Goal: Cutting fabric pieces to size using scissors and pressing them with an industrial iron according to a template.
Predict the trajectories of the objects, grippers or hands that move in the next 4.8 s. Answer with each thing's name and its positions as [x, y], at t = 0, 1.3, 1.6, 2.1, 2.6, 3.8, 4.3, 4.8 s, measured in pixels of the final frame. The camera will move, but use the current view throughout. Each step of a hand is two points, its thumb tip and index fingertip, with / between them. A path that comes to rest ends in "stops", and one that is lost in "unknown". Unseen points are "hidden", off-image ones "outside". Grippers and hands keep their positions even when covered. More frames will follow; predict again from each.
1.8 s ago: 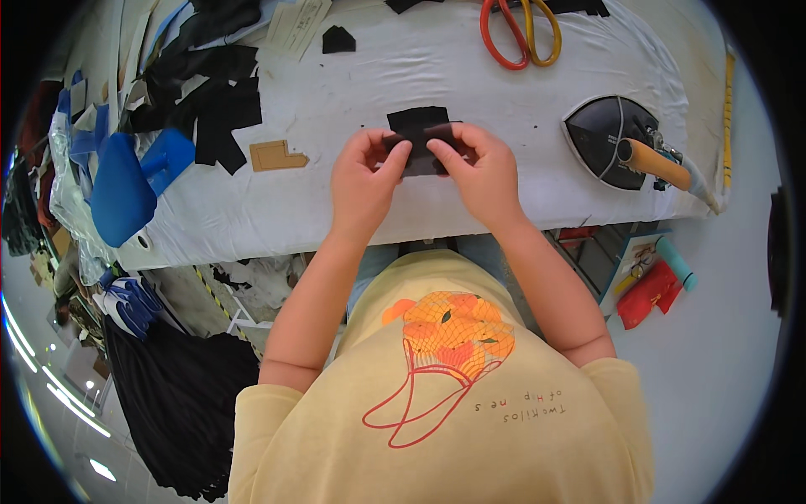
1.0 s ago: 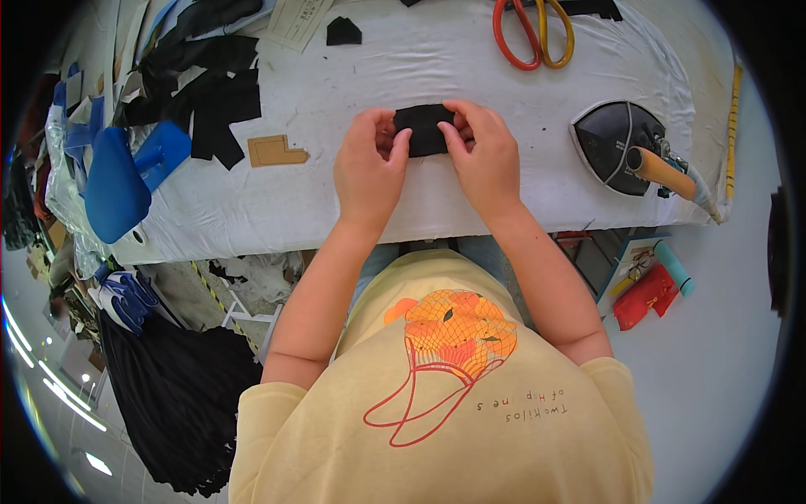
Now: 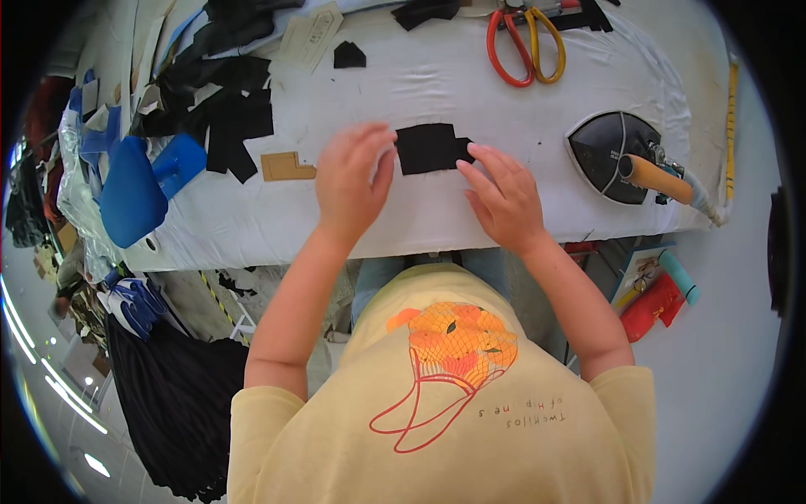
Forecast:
small black pentagon piece: [349, 55] [415, 102] [444, 106] [469, 171] [460, 156] [464, 149] [459, 151] hidden
small black pentagon piece: hidden [395, 96] [345, 77] stops
left hand: [387, 149]/[396, 133] [376, 98]/[379, 90] [382, 85]/[392, 93] [457, 169]/[450, 163] [451, 150]/[445, 150] [438, 175]/[455, 157] [416, 192]/[437, 171] [394, 201]/[404, 182]
right hand: [473, 189]/[461, 165] [430, 97]/[418, 98] [461, 109]/[452, 105] [472, 178]/[468, 178] [468, 159]/[463, 165] [468, 156]/[472, 161] [480, 177]/[467, 152] [450, 197]/[446, 144]

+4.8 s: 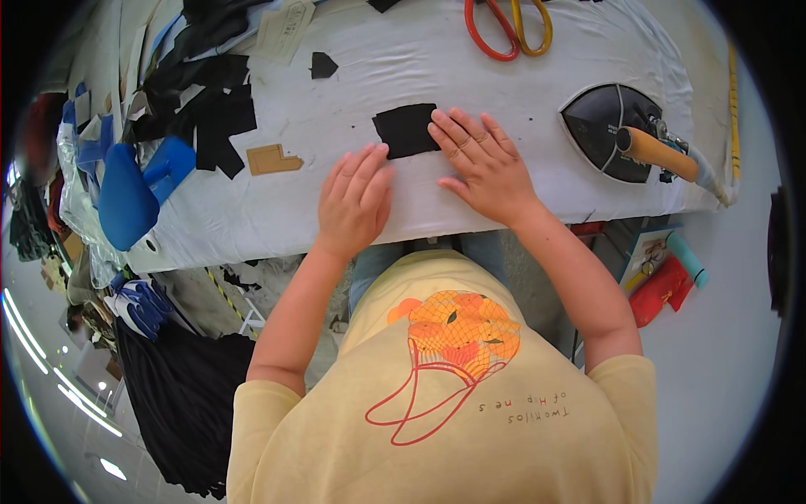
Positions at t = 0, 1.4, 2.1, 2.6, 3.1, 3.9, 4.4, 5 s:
black fabric piece with pointed tab: [412, 130] [412, 130] [412, 130] [425, 130] [424, 168] [404, 118] stops
industrial iron with wooden handle: [615, 134] [432, 135] [514, 149] [615, 136] stops
left hand: [382, 187]/[391, 167] [362, 212]/[357, 198] [332, 168]/[327, 157] [401, 130]/[390, 127] [401, 161]/[373, 127] [356, 150]/[363, 131] [318, 171]/[317, 156] [392, 152]/[405, 128]
right hand: [440, 180]/[432, 126] [455, 146]/[439, 134] [543, 154]/[534, 141] [550, 160]/[560, 128] [459, 160]/[446, 159] [475, 151]/[467, 122] [441, 144]/[424, 111] [504, 141]/[513, 101]

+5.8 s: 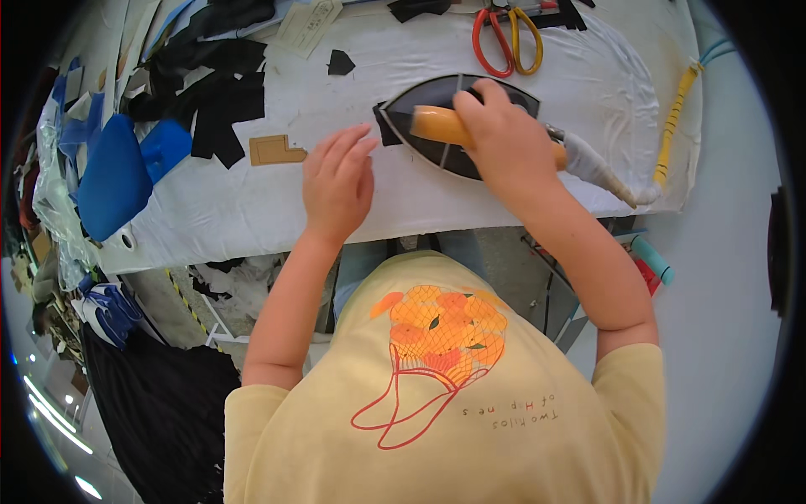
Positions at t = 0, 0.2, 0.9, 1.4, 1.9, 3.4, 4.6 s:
black fabric piece with pointed tab: [385, 126] [395, 128] [428, 134] [418, 126] stops
industrial iron with wooden handle: [458, 126] [453, 126] [588, 139] stops
brown cardboard template: [276, 151] [276, 151] [276, 151] [276, 151] [276, 151] [415, 127] [415, 127]
left hand: [365, 158]/[376, 138] [343, 155]/[350, 136] [407, 147]/[400, 142] [381, 129]/[376, 100] [275, 152]/[255, 139] [388, 119]/[385, 113] [384, 154]/[396, 139]
right hand: [475, 121]/[472, 111] [469, 133]/[459, 121] [532, 159]/[549, 119] [447, 137]/[455, 114] [454, 172]/[446, 140] [443, 129]/[453, 139] [444, 129]/[455, 138]

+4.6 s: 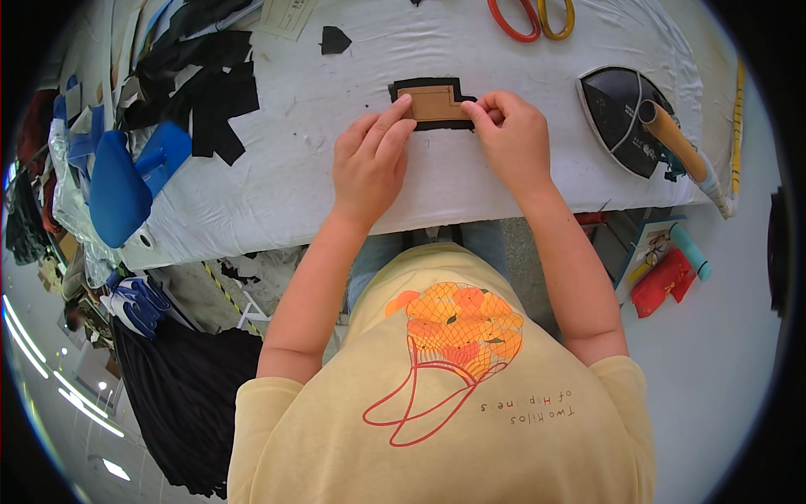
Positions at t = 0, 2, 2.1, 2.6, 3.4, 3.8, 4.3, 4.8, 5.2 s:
industrial iron with wooden handle: [631, 121] [631, 121] [632, 122] [689, 125] stops
scissors with red and yellow handles: [529, 11] [529, 11] [529, 11] [529, 11] [615, 88] [554, 90] [559, 110] [549, 72] [547, 63]
left hand: [398, 137]/[410, 120] [421, 138]/[426, 111] [429, 138]/[446, 108] [446, 143]/[447, 110] [457, 136]/[447, 114] stops
right hand: [465, 105]/[479, 115] [635, 102]/[653, 97] [665, 110]/[662, 107] [662, 55]/[665, 49] [613, 113]/[613, 79] [571, 113]/[591, 69] [569, 133]/[591, 93] [565, 98]/[589, 53] [562, 92]/[585, 46]

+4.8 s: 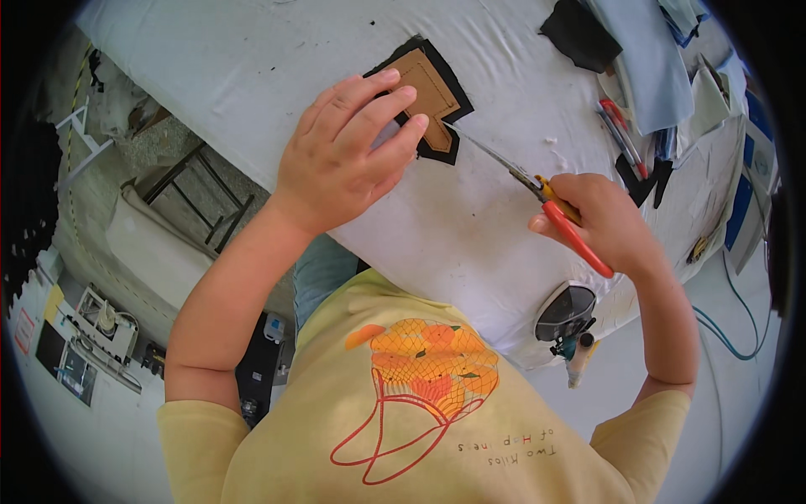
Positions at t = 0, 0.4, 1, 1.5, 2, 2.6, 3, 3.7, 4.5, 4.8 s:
industrial iron with wooden handle: [565, 315] [565, 315] [565, 315] [565, 315] [565, 315] [565, 315] [565, 315] [551, 303] [424, 188] [408, 142]
scissors with red and yellow handles: [554, 207] [557, 197] [557, 198] [595, 187] [616, 183] stops
left hand: [396, 146]/[421, 124] [399, 148]/[422, 126] [400, 148]/[423, 126] [394, 146]/[423, 123] [378, 124]/[418, 119] [397, 110]/[422, 103] [388, 95]/[420, 121] [388, 100]/[425, 128] [391, 58]/[425, 71] outside
right hand: [523, 225]/[573, 218] [528, 220]/[577, 211] [528, 219]/[573, 211] [566, 200]/[602, 200] [434, 211]/[455, 185] [414, 133]/[433, 136] [430, 141]/[444, 148] [548, 317]/[573, 317] [403, 205]/[429, 200] [387, 137]/[398, 133]

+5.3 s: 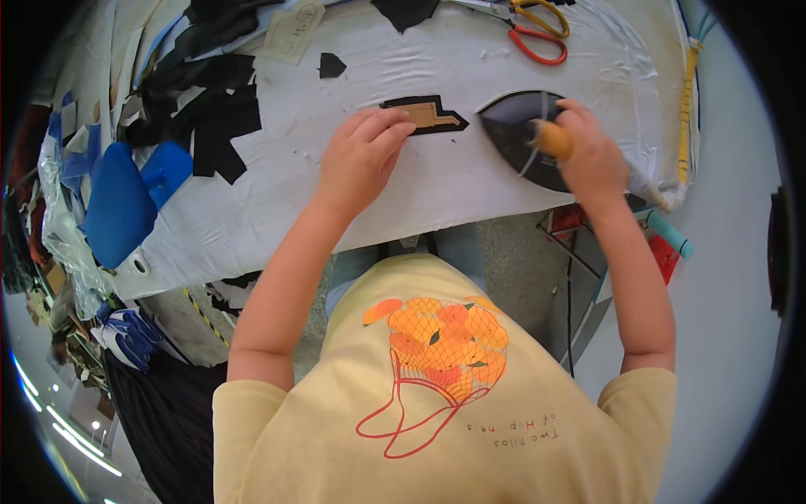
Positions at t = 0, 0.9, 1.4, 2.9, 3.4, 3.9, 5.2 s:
industrial iron with wooden handle: [535, 140] [584, 131] [584, 131] [523, 140] [501, 132] [533, 131] [578, 124]
left hand: [399, 136]/[411, 125] [421, 152]/[448, 129] [422, 156]/[444, 129] [434, 163]/[451, 124] [408, 144]/[426, 114] [415, 157]/[443, 137] [429, 163]/[452, 128]
right hand: [566, 136]/[563, 120] [471, 163]/[464, 136] [482, 158]/[458, 131] [540, 165]/[540, 147] [505, 142]/[506, 132] [549, 127]/[547, 117] [457, 128]/[466, 124]

